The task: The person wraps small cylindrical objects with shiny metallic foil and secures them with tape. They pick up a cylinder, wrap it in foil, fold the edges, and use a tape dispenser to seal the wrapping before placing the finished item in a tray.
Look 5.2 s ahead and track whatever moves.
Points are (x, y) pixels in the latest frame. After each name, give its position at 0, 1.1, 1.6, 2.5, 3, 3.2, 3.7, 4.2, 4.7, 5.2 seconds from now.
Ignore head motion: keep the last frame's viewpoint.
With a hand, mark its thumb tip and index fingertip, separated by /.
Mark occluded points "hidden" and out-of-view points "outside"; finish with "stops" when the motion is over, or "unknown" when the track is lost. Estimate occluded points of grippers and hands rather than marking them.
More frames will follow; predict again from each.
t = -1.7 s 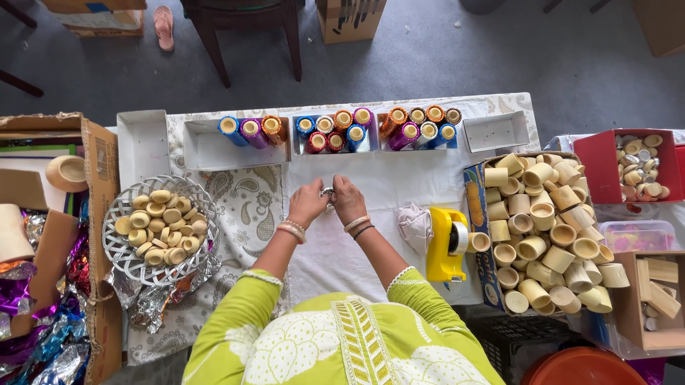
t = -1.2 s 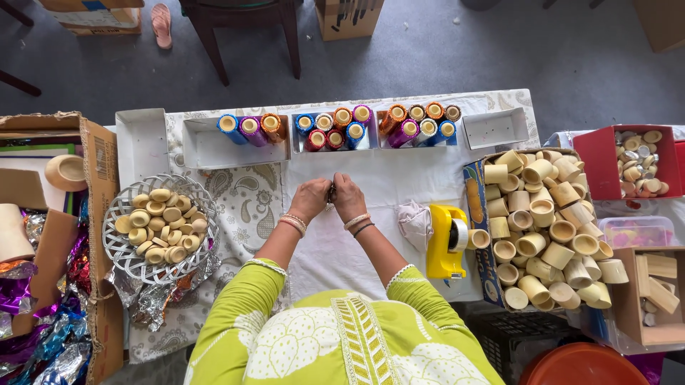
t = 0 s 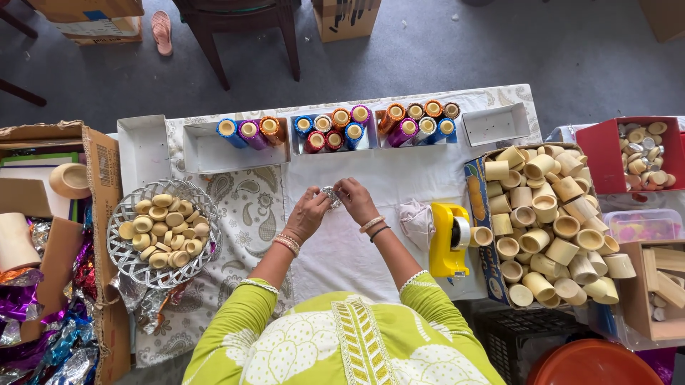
left hand: (327, 206)/(330, 200) (318, 196)/(315, 191) (316, 197)/(316, 195) (327, 195)/(326, 182) (325, 200)/(324, 179) (329, 200)/(327, 176) (327, 194)/(325, 175) (328, 196)/(322, 175) (326, 194)/(323, 174) (325, 191)/(323, 181)
right hand: (339, 193)/(338, 188) (349, 199)/(353, 180) (336, 202)/(341, 178) (337, 193)/(336, 179) (329, 200)/(330, 192) (332, 196)/(333, 190) (334, 191)/(333, 179) (330, 201)/(331, 190) (336, 187)/(337, 183) (329, 191)/(330, 182)

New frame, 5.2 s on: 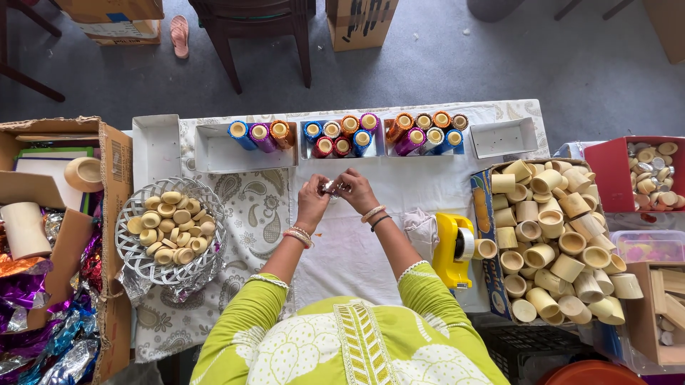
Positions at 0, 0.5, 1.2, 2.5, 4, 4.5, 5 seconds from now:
left hand: (328, 192)/(327, 182) (327, 190)/(326, 183) (325, 196)/(327, 189) (330, 211)/(332, 192) (325, 212)/(328, 190) (322, 208)/(327, 189) (329, 212)/(329, 186)

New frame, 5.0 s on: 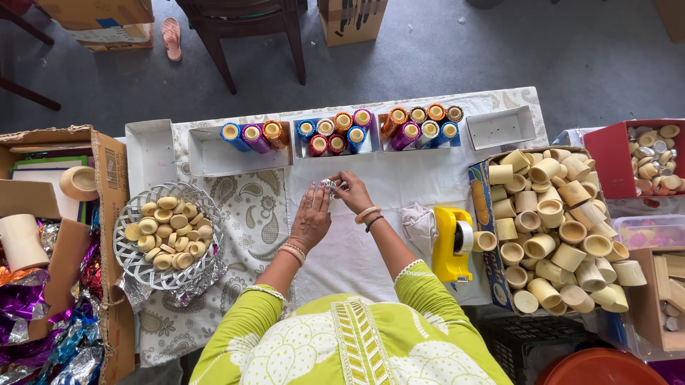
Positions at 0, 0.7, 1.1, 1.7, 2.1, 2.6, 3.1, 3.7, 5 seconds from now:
right hand: (332, 187)/(331, 180) (488, 253)/(487, 255) (469, 259)/(469, 259) (478, 268)/(477, 268) (475, 279)/(478, 278) (471, 277)/(472, 277) (468, 278)/(469, 279) (463, 284)/(463, 285) (333, 186)/(344, 175)

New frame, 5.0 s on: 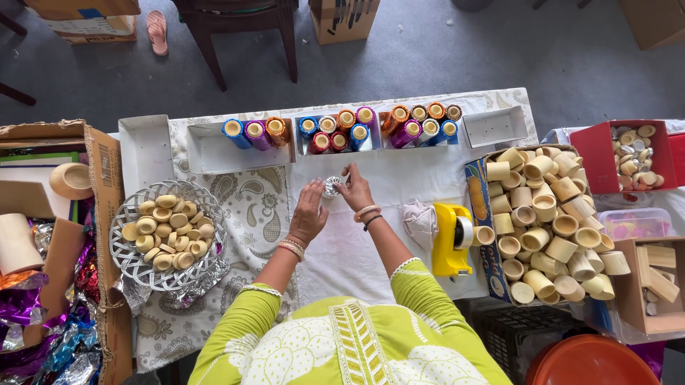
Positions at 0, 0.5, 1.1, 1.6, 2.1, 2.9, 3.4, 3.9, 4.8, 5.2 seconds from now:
left hand: (323, 206)/(324, 182) (331, 210)/(330, 180) (305, 181)/(310, 181) (316, 198)/(312, 186) (324, 197)/(323, 181) (327, 181)/(327, 180) (328, 180)/(326, 180) (327, 179)/(326, 179) (321, 191)/(323, 184) (322, 196)/(330, 190)
right hand: (333, 184)/(345, 173) (334, 180)/(339, 177) (343, 193)/(349, 172) (324, 204)/(329, 179) (341, 186)/(339, 174) (345, 185)/(343, 181) (340, 193)/(338, 190) (337, 200)/(333, 188) stops

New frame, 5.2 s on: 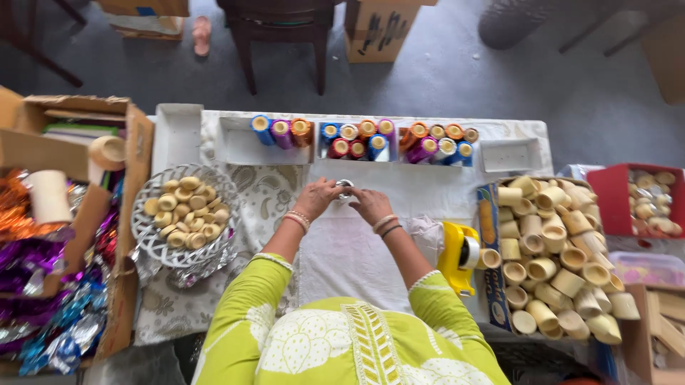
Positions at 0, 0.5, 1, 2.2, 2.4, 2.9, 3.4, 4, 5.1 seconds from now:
silver foil-wrapped cylinder: (344, 190) (345, 189) (341, 188) (341, 188) (341, 188) (341, 188) (341, 188) (341, 188) (309, 182)
crumpled white cloth: (427, 236) (427, 236) (427, 236) (361, 241) (329, 244) (360, 245) (427, 217) stops
small round wooden cap: hidden hidden hidden (221, 197) (322, 221) (343, 226) (340, 188) (340, 186) (308, 180)
left hand: (336, 194)/(344, 189) (325, 200)/(325, 187) (189, 223)/(180, 217) (235, 203)/(228, 193) (322, 225)/(320, 216) (347, 235)/(353, 219) (339, 197)/(336, 188) (337, 197)/(342, 187) (316, 191)/(305, 169)
right hand: (350, 203)/(346, 190) (349, 202)/(351, 193) (401, 224)/(405, 207) (364, 237)/(367, 225) (333, 229)/(335, 213) (352, 229)/(357, 219) (378, 209)/(382, 199) (344, 190)/(346, 182) (363, 229)/(364, 226)

